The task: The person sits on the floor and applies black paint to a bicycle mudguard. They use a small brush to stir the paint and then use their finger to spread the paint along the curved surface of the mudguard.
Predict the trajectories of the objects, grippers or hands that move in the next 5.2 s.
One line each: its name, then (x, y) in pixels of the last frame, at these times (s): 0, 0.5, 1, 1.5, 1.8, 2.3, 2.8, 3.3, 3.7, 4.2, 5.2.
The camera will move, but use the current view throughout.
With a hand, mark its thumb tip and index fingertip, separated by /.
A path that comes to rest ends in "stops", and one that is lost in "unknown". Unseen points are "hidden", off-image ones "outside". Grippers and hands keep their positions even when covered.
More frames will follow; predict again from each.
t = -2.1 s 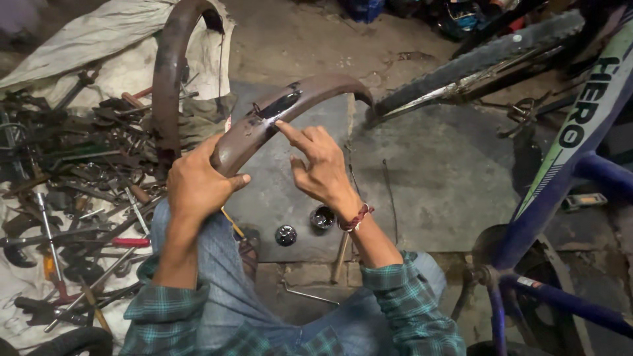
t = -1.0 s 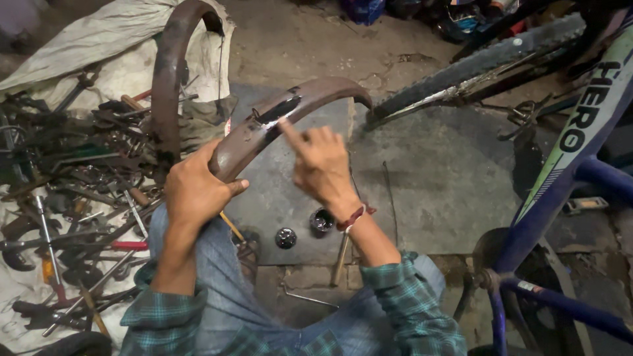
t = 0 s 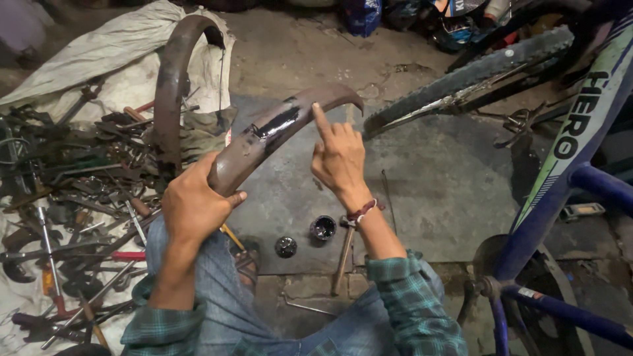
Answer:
curved brown mudguard with wet black paint patch: (277, 123) (278, 125) (276, 128) (275, 127) (277, 128) (279, 132) (277, 132) (281, 133) (276, 117) (265, 96) (281, 90)
left hand: (245, 194)/(221, 151) (243, 196)/(220, 154) (242, 196)/(220, 156) (242, 197)/(220, 155) (243, 196)/(220, 154) (244, 198)/(221, 155) (242, 199)/(220, 157) (259, 196)/(225, 153) (258, 191)/(219, 149) (248, 186)/(201, 143) (255, 179)/(213, 133)
right hand: (318, 147)/(309, 105) (316, 150)/(309, 109) (309, 156)/(299, 116) (293, 166)/(276, 127) (313, 148)/(308, 106) (328, 141)/(332, 98) (313, 153)/(314, 111) (324, 241)/(326, 212) (324, 258)/(348, 214) (317, 252)/(354, 246) (315, 222)/(330, 219)

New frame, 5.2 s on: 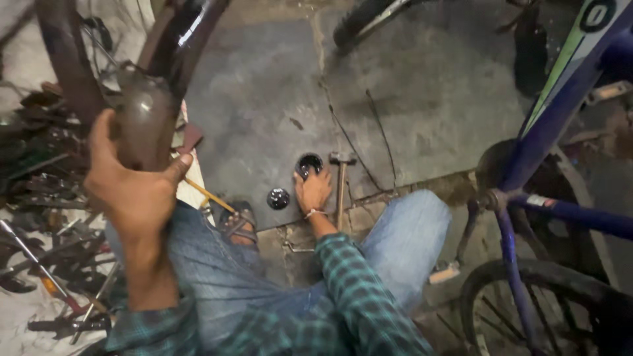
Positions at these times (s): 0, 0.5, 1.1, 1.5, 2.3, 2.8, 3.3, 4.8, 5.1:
curved brown mudguard with wet black paint patch: (183, 32) (185, 40) (189, 48) (181, 46) (182, 61) (173, 56) (170, 55) (176, 60) (171, 57)
left hand: (190, 155)/(109, 112) (194, 160)/(115, 118) (193, 157)/(111, 109) (193, 160)/(115, 115) (190, 173)/(114, 126) (187, 175)/(110, 131) (186, 177)/(109, 133) (184, 180)/(105, 133) (184, 179)/(103, 132)
right hand: (295, 174)/(311, 168) (294, 178)/(311, 171) (292, 182)/(308, 170) (310, 181)/(314, 168) (237, 142)/(195, 94) (227, 118)/(167, 82) (221, 129)/(160, 100) (244, 94)/(212, 33) (229, 117)/(186, 79)

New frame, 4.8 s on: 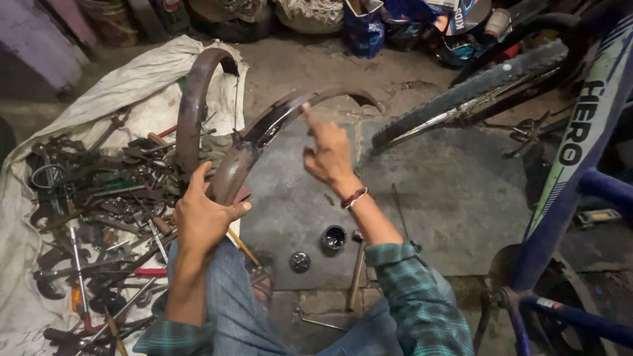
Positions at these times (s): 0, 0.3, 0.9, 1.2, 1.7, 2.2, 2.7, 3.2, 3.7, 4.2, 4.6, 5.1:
curved brown mudguard with wet black paint patch: (268, 123) (266, 120) (271, 121) (270, 120) (266, 126) (265, 126) (266, 121) (263, 124) (264, 124) (263, 124) (259, 125) (234, 110)
left hand: (248, 208)/(205, 163) (249, 207)/(205, 162) (248, 208)/(204, 162) (247, 205)/(204, 162) (245, 208)/(202, 165) (246, 209)/(202, 165) (247, 209)/(201, 165) (246, 209)/(200, 164) (246, 208)/(202, 164) (245, 208)/(200, 164) (243, 205)/(193, 162) (219, 179)/(174, 151)
right hand: (307, 152)/(299, 108) (293, 166)/(276, 133) (303, 154)/(298, 116) (294, 163)/(283, 129) (295, 158)/(296, 118) (296, 161)/(290, 129) (281, 171)/(265, 140) (291, 155)/(284, 118) (289, 171)/(281, 139) (297, 152)/(303, 125) (314, 145)/(334, 111) (334, 230)/(338, 206)

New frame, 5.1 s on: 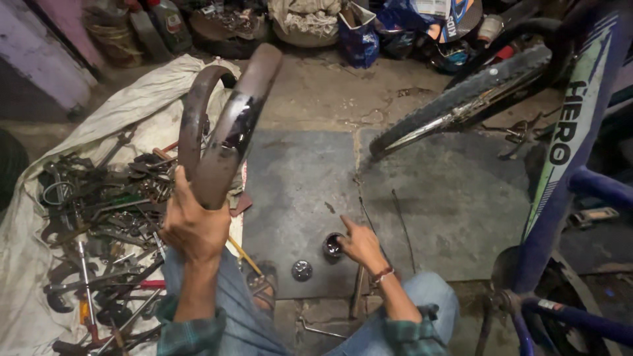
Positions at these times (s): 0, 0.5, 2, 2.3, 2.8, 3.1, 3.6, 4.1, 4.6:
curved brown mudguard with wet black paint patch: (234, 124) (223, 121) (227, 151) (238, 151) (247, 143) (257, 125) (276, 132) (287, 145) (288, 147)
left hand: (222, 190)/(178, 164) (246, 206)/(245, 192) (271, 212)/(241, 186) (282, 213)/(251, 186) (285, 212)/(258, 196) (287, 203)/(251, 182) (291, 212)/(256, 187) (294, 221)/(272, 197) (297, 223)/(267, 194)
right hand: (338, 237)/(341, 214) (343, 249)/(348, 224) (340, 249)/(357, 228) (329, 244)/(342, 230) (326, 246)/(340, 236) (330, 248)/(343, 237) (336, 229)/(344, 220) (313, 184)/(288, 160) (308, 182)/(281, 163)

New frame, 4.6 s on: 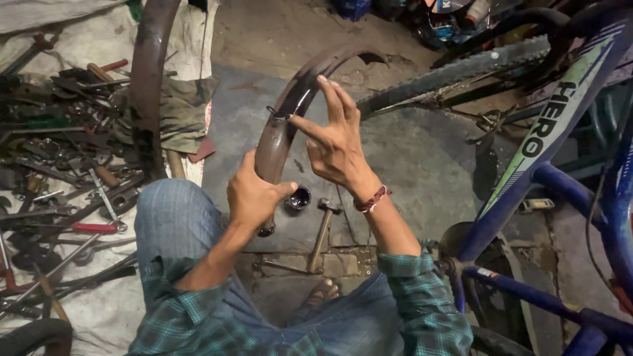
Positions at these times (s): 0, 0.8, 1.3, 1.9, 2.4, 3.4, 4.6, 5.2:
curved brown mudguard with wet black paint patch: (295, 99) (296, 102) (306, 105) (316, 112) (321, 114) (327, 127) (321, 117) (317, 114)
left hand: (295, 185)/(262, 149) (294, 188)/(261, 148) (290, 189)/(259, 146) (290, 191)/(264, 148) (290, 193)/(267, 150) (297, 202)/(276, 158) (299, 207)/(272, 163) (301, 206)/(273, 163)
right hand: (316, 143)/(293, 118) (315, 138)/(289, 123) (328, 146)/(310, 125) (345, 141)/(332, 113) (361, 119)/(349, 88) (358, 140)/(345, 108) (358, 128)/(362, 92) (334, 155)/(317, 140)

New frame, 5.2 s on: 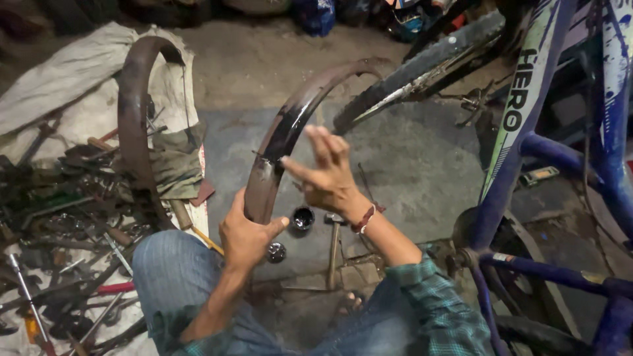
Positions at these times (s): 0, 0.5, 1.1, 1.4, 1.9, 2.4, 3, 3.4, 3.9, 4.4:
curved brown mudguard with wet black paint patch: (283, 133) (280, 134) (275, 131) (259, 129) (235, 126) (247, 129) (247, 126) (257, 128) (254, 130) (253, 133)
left hand: (287, 221)/(253, 187) (285, 222)/(252, 189) (283, 223)/(260, 202) (276, 215)/(254, 193) (267, 206)/(242, 187) (275, 211)/(244, 182) (274, 205)/(252, 190) (274, 214)/(255, 196) stops
right hand: (309, 167)/(287, 157) (304, 172)/(279, 165) (312, 146)/(291, 121) (328, 142)/(326, 107) (318, 233)/(313, 213) (305, 235)/(311, 217) (310, 235)/(312, 215) (296, 184)/(292, 162) (286, 166)/(257, 154) (286, 172)/(253, 165)

